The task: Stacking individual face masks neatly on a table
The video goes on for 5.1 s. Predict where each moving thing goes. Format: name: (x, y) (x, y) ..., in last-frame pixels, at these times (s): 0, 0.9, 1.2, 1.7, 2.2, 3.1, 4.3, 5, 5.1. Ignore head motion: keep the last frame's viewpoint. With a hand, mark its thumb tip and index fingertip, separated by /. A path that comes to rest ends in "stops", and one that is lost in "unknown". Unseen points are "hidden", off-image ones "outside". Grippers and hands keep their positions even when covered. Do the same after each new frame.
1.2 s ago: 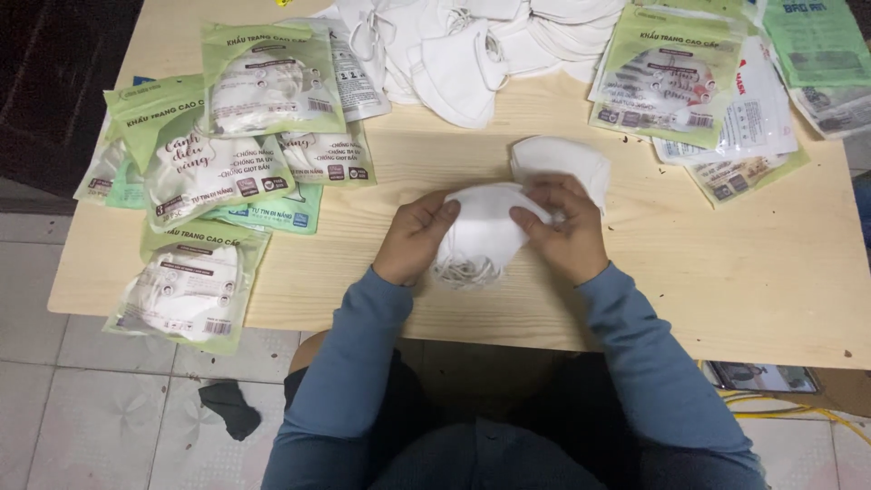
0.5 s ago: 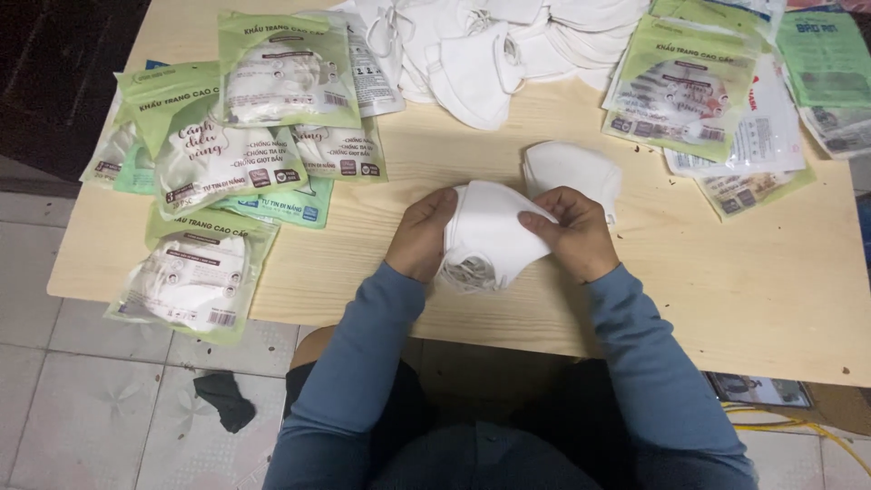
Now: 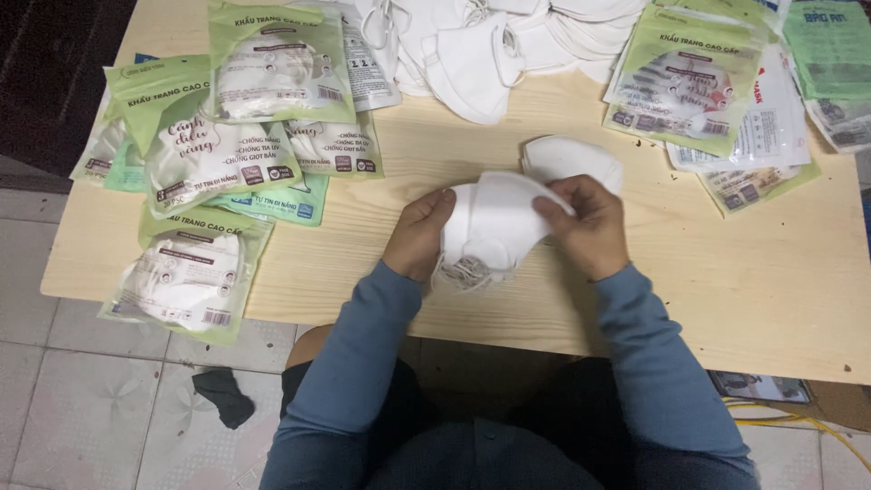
white folded face mask: (573, 161) (573, 161) (560, 170) (579, 179) (598, 180) (491, 232) hidden hidden hidden
white folded face mask: hidden hidden hidden hidden hidden (587, 177) (581, 191) (499, 235) (506, 236)
left hand: (453, 187)/(471, 192) (463, 204)/(473, 200) (460, 204)/(470, 196) (451, 194)/(458, 181) (450, 194)/(456, 181) (454, 194)/(467, 182) (458, 204)/(461, 175) (463, 206)/(470, 197) (465, 204)/(471, 195)
right hand: (534, 200)/(547, 191) (555, 172)/(595, 122) (554, 181)/(583, 140) (602, 161)/(617, 151) (631, 157)/(642, 152) (518, 204)/(524, 196) (607, 173)/(617, 164) (562, 177)/(564, 171) (572, 175)/(589, 155)

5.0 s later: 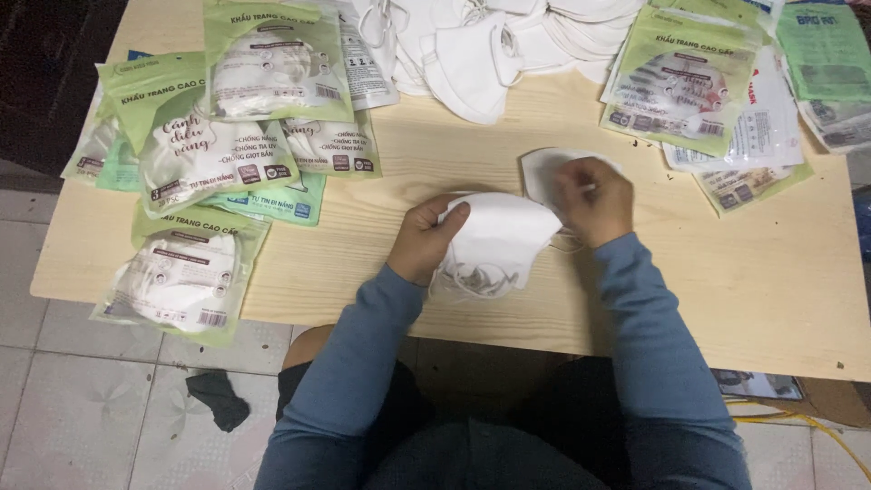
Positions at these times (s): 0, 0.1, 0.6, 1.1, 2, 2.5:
white folded face mask: (550, 176) (550, 176) (562, 184) (533, 202) (488, 230) (483, 233)
left hand: (464, 205)/(471, 196) (467, 204)/(472, 195) (459, 204)/(467, 199) (451, 190)/(464, 190) (451, 202)/(463, 203) (452, 208)/(463, 210)
right hand: (562, 176)/(564, 171) (572, 175)/(588, 154) (583, 169)/(598, 157) (561, 176)/(571, 172) (551, 187)/(595, 145) (555, 194)/(578, 168)

